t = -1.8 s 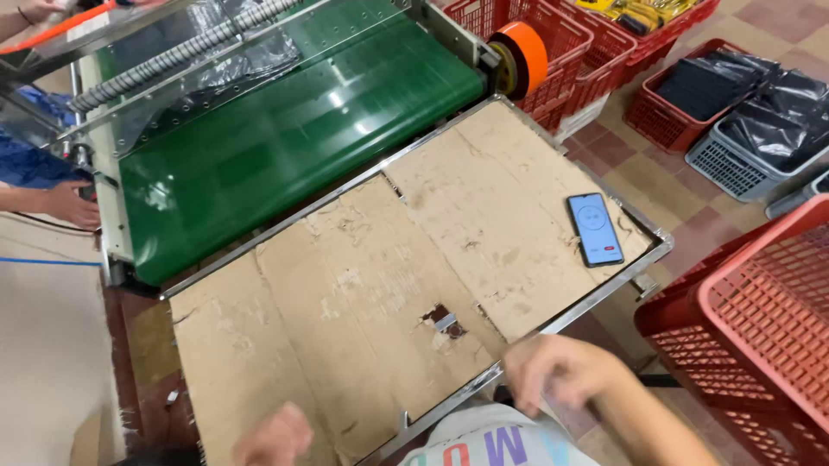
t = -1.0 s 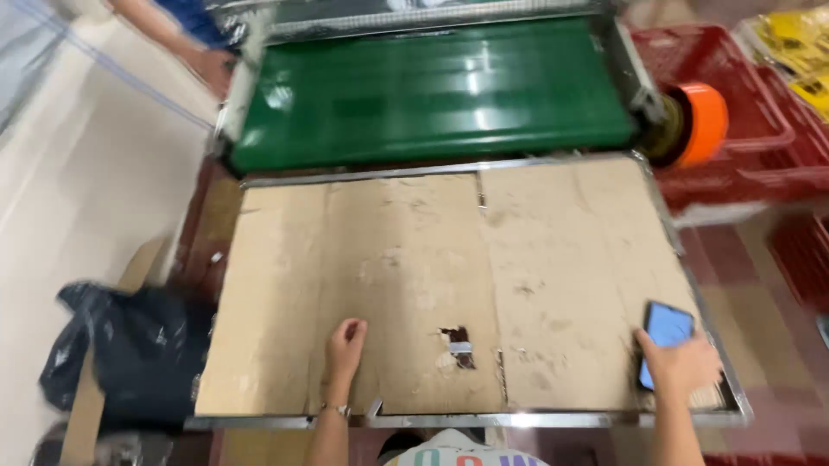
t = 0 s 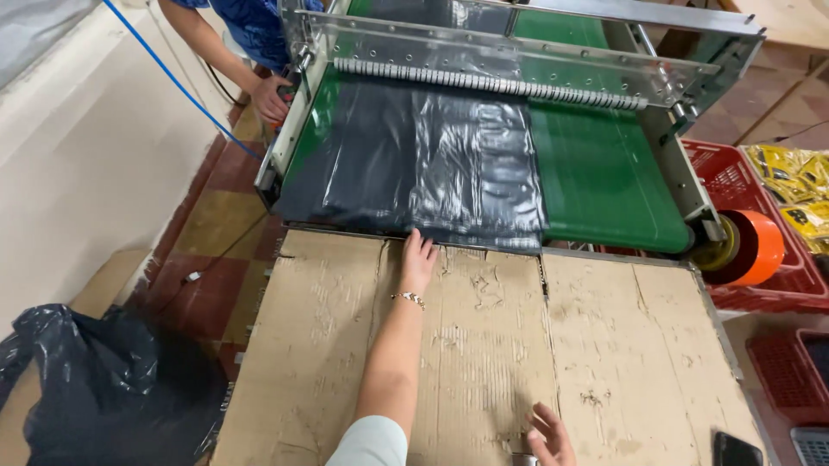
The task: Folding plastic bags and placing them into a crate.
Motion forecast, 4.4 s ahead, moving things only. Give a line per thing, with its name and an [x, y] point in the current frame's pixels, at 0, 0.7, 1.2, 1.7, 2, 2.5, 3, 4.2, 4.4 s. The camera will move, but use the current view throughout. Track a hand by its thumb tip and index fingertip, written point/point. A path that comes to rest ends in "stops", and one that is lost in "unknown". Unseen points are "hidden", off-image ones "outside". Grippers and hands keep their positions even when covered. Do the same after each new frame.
stack of black plastic bags: [421, 153] [434, 243] [436, 287] [431, 281] [427, 290] [426, 285] [429, 310] [408, 313] [415, 308]
left hand: [417, 230]/[419, 227] [404, 368]/[407, 363] [322, 453]/[305, 457] [293, 413]/[289, 428] [304, 434]/[287, 438] [272, 459]/[258, 456] outside [255, 362]/[251, 352] [250, 392]/[232, 385]
right hand: [532, 433]/[542, 405] [567, 343]/[554, 338] [546, 442]/[566, 408] [492, 455]/[512, 423] outside/[348, 446] [322, 426]/[328, 418] [362, 379]/[370, 381] outside outside/[495, 455]

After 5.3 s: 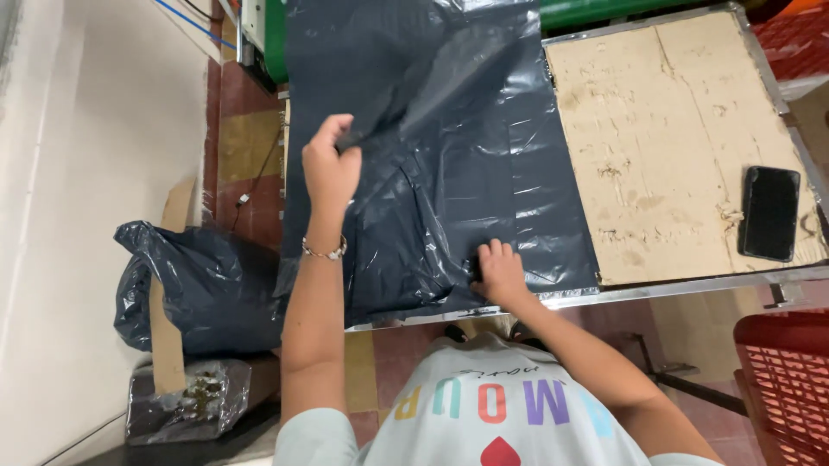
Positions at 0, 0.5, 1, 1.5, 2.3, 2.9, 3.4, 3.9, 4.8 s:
stack of black plastic bags: [427, 149] [425, 134] [429, 143] [446, 131] [428, 120] [420, 137] [423, 154] [436, 199] [437, 115]
left hand: [352, 149]/[354, 118] [478, 244]/[472, 225] [517, 227]/[523, 227] [361, 260]/[333, 260] [346, 236]/[350, 246] [330, 245]/[332, 252] [310, 255]/[297, 250] [222, 253]/[272, 226] [338, 215]/[338, 215]
right hand: [476, 286]/[482, 256] [492, 224]/[496, 219] [520, 125]/[523, 125] [593, 153]/[581, 176] [549, 211]/[580, 206] [528, 229]/[553, 219] [549, 224]/[584, 200] [693, 35]/[668, 45] [576, 194]/[583, 200]

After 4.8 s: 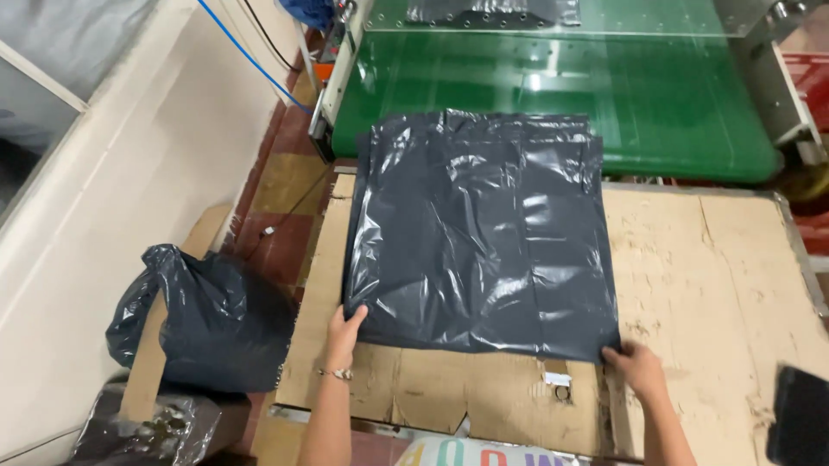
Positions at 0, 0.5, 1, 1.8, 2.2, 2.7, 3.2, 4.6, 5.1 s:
stack of black plastic bags: [482, 236] [476, 244] [473, 260] [474, 292] [469, 290] [471, 291] [484, 317] [483, 312] [489, 317]
left hand: [363, 307]/[362, 304] [363, 341]/[361, 337] [353, 351]/[341, 352] [447, 337]/[439, 295] [477, 277]/[473, 243] [477, 266]/[475, 235] [412, 258]/[403, 242] [380, 349]/[376, 355] [445, 361]/[427, 318]
right hand: [605, 348]/[611, 355] [598, 344]/[618, 345] [608, 378]/[625, 372] [477, 339]/[479, 307] [501, 251]/[508, 223] [565, 203]/[576, 191] [589, 272]/[585, 265] [594, 360]/[597, 358] [513, 349]/[530, 308]

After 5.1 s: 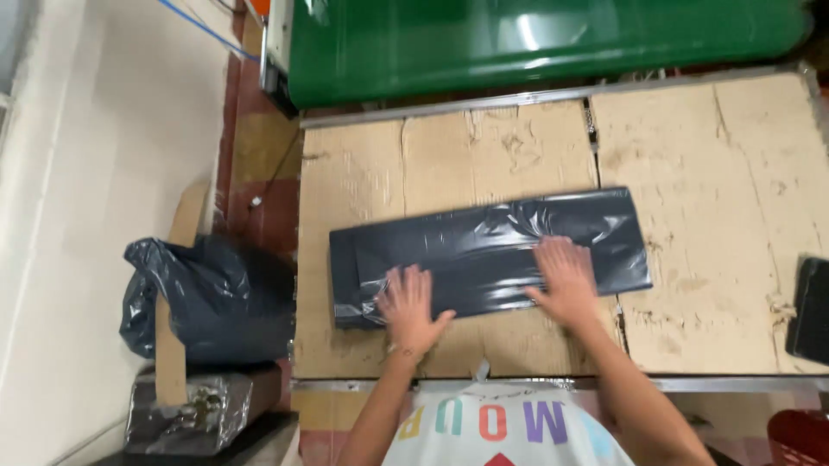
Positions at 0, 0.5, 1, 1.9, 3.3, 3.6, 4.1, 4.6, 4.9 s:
stack of black plastic bags: [490, 256] [489, 261] [492, 274] [537, 283] [705, 246] stops
stack of black plastic bags: hidden hidden hidden hidden [466, 121] [470, 128] [466, 127] [475, 132] [466, 145]
left hand: [450, 309]/[426, 269] [450, 264]/[424, 223] [442, 353]/[432, 342] [530, 226]/[539, 204] [468, 282]/[472, 283] [462, 300]/[467, 301] [532, 297]/[534, 294] [456, 253]/[457, 247] [367, 268]/[365, 260]
right hand: [519, 286]/[531, 241] [539, 222]/[557, 187] [447, 352]/[443, 312] [584, 268]/[602, 231] [590, 129]/[587, 133] [589, 143]/[577, 158] [542, 215]/[561, 220] [594, 246]/[607, 236] [605, 241]/[619, 228]

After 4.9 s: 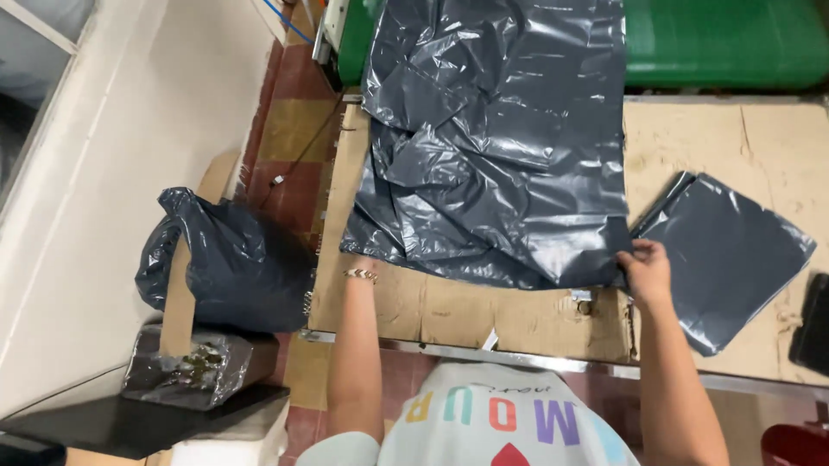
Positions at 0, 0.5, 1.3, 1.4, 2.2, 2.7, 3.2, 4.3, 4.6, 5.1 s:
left hand: [380, 249]/[379, 242] [418, 252]/[386, 241] [407, 258]/[396, 260] [402, 255]/[397, 258] [519, 257]/[521, 231] [467, 213]/[467, 164] [521, 265]/[543, 242] [473, 119]/[486, 97] [478, 119]/[474, 121] [399, 245]/[398, 250]
right hand: [616, 252]/[632, 242] [566, 254]/[597, 253] [596, 222]/[591, 213] [587, 225]/[605, 213] [593, 173]/[586, 155] [566, 241]/[594, 212] [560, 228]/[579, 221] [540, 154]/[546, 142] [559, 207]/[560, 214] [596, 282]/[593, 276]

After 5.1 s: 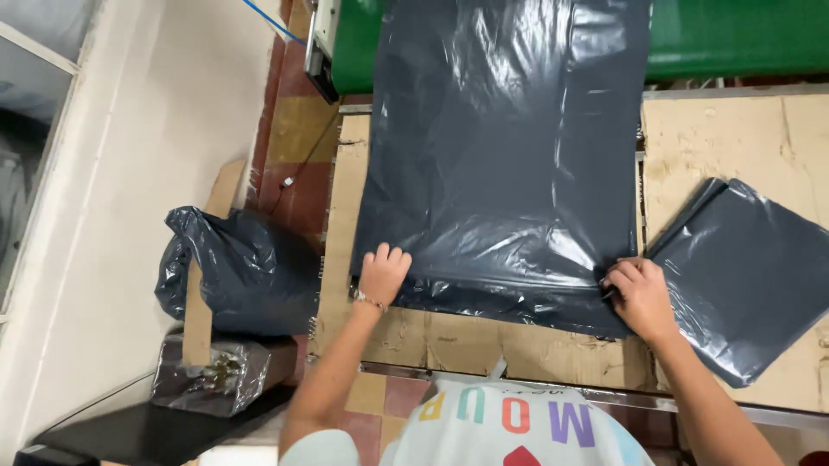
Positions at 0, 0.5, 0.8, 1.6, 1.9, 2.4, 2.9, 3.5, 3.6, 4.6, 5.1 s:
stack of black plastic bags: [503, 162] [498, 137] [495, 134] [500, 215] [492, 211] [501, 238] [473, 296] [469, 149] [473, 163] [476, 224] [484, 223]
left hand: [402, 258]/[402, 263] [391, 227]/[359, 231] [373, 225]/[370, 228] [382, 245]/[359, 238] [362, 257]/[349, 253] [373, 369]/[380, 366] [276, 328]/[265, 308] [362, 251]/[353, 256] [356, 264]/[352, 277] [458, 205]/[445, 180] [461, 195]/[458, 160]
right hand: [612, 291]/[608, 285] [586, 244]/[632, 230] [579, 242]/[607, 243] [625, 360]/[634, 332] [630, 389]/[622, 366] [649, 346]/[643, 329] [817, 312]/[778, 317] [600, 231]/[621, 217] [611, 247]/[633, 226] [549, 143]/[581, 120] [575, 108]/[594, 95]

